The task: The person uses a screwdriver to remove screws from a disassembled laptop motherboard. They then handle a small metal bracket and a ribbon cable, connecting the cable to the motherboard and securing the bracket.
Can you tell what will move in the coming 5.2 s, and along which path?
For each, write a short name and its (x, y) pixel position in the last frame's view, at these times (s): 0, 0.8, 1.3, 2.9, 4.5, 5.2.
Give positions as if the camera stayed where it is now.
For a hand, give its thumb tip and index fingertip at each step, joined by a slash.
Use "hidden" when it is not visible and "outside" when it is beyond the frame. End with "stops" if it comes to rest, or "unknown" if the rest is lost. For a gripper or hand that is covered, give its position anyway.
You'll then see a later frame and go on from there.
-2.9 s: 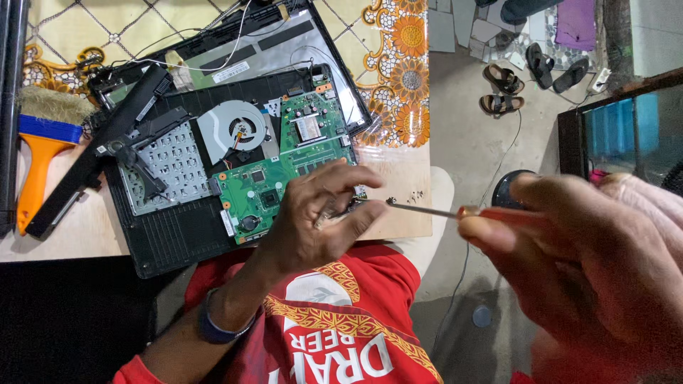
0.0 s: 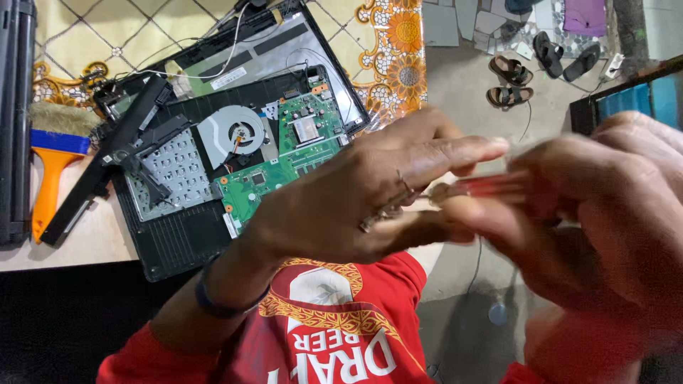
long screwdriver with red handle: (486, 188) (470, 198) (463, 186) (446, 192) hidden (393, 106)
small metal hinge bracket: (386, 209) (378, 209) (375, 210) (382, 213) (236, 228) (233, 230)
left hand: (467, 231)/(502, 144) (453, 225)/(447, 212) (443, 204)/(478, 175) (447, 223)/(471, 199) (257, 215)/(266, 184) (257, 215)/(267, 184)
right hand: (452, 220)/(527, 175) (433, 216)/(527, 202) (462, 222)/(542, 205) unknown

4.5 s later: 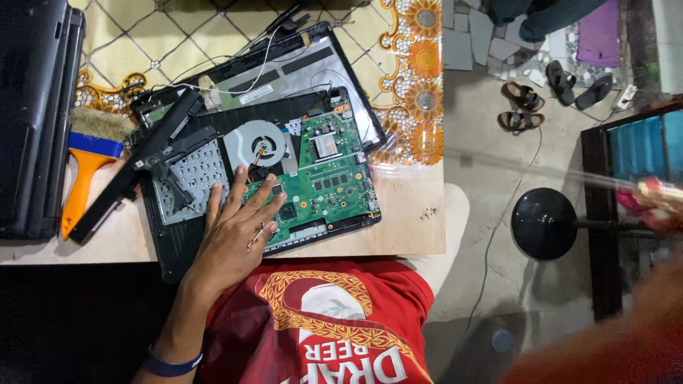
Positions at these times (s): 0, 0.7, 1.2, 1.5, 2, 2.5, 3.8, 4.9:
long screwdriver with red handle: hidden (414, 130) (390, 138) (386, 130) stops
small metal hinge bracket: (255, 237) (252, 238) (245, 242) (243, 247) (246, 248) (246, 247) (237, 248) (329, 227)
left hand: (275, 226)/(287, 196) (276, 226)/(287, 197) (266, 219)/(276, 196) (257, 222)/(256, 194) (259, 223)/(256, 194) (256, 222)/(256, 195) (247, 220)/(253, 204) (328, 235)/(331, 211)

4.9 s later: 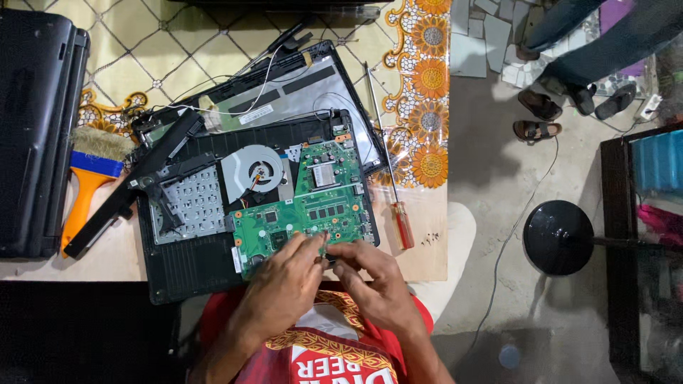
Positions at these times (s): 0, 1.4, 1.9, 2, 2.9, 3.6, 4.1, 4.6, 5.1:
small metal hinge bracket: (323, 254) (304, 252) (310, 265) (313, 261) (323, 275) (324, 278) (327, 274) (328, 269) (308, 253)
left hand: (322, 262)/(327, 236) (304, 268)/(320, 226) (302, 268)/(318, 226) (302, 267)/(319, 227) (330, 298)/(317, 230) (332, 307)/(316, 233) (332, 307)/(325, 240) (327, 286)/(331, 242) (317, 254)/(311, 248)
right hand: (340, 264)/(329, 249) (313, 265)/(313, 258) (314, 270)/(313, 266) (313, 274)/(311, 267) (344, 257)/(332, 265) (344, 258)/(333, 265) (348, 259)/(336, 257) (345, 261)/(332, 255) (328, 272)/(324, 274)

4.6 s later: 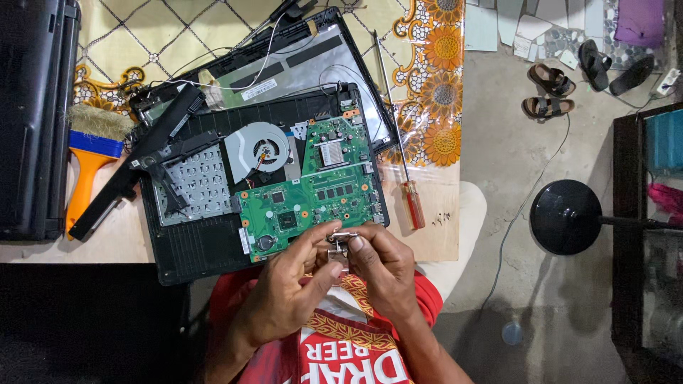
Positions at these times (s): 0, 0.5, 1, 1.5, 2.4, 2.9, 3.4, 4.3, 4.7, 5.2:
small metal hinge bracket: (338, 251) (318, 235) (332, 243) (338, 217) (350, 171) (353, 168) (359, 184) (349, 198) (374, 122) (351, 97)
left hand: (338, 268)/(341, 223) (326, 236)/(320, 230) (336, 232)/(342, 220) (332, 235)/(344, 222) (337, 148)/(349, 139) (345, 146)/(355, 137) (340, 167)/(354, 157) (338, 175)/(349, 174) (319, 135)/(320, 118) (334, 138)/(320, 117)
right hand: (356, 242)/(342, 236) (339, 254)/(334, 256) (339, 240)/(340, 261) (335, 241)/(343, 266) (381, 163)/(370, 156) (373, 154)/(366, 141) (374, 161)/(365, 165) (354, 178)/(349, 169) (385, 102)/(384, 95) (362, 76)/(356, 71)

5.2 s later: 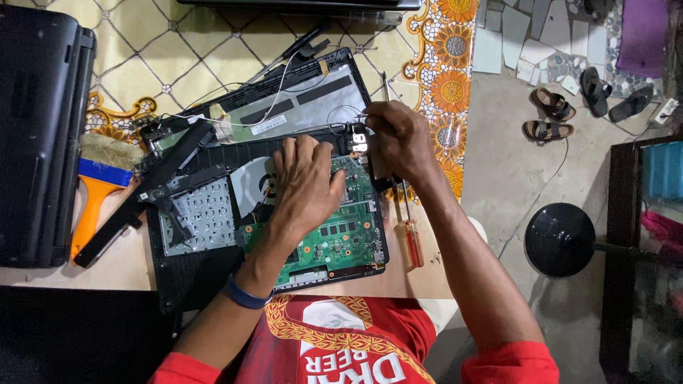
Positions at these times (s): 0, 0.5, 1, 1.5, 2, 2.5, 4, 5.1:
right hand: (371, 119)/(366, 115) (369, 120)/(360, 119) (365, 131)/(358, 129) (365, 128)/(356, 126) (370, 133)/(364, 130) (367, 135)/(358, 132) (369, 139)/(365, 142) (367, 138)/(368, 142)

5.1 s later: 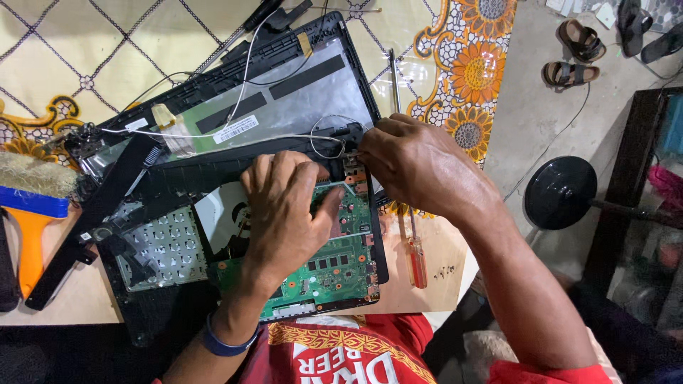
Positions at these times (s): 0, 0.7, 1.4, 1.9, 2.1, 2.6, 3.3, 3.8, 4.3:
small metal hinge bracket: (353, 164) (357, 165) (358, 163) (356, 159) (356, 161) (360, 182) (338, 247) (351, 264) (339, 235)
left hand: (340, 193)/(323, 181) (334, 195)/(324, 183) (334, 197)/(323, 186) (333, 195)/(323, 179) (332, 195)/(324, 182) (340, 204)/(327, 180) (343, 247)/(356, 246) (366, 283)/(375, 283) (365, 279)/(356, 270)
right hand: (364, 156)/(366, 159) (370, 156)/(366, 157) (373, 148)/(369, 150) (371, 146)/(364, 146) (373, 147)/(362, 148) (379, 170)/(376, 169) (359, 275)/(349, 271) (360, 253)/(351, 255) (350, 219)/(372, 224)

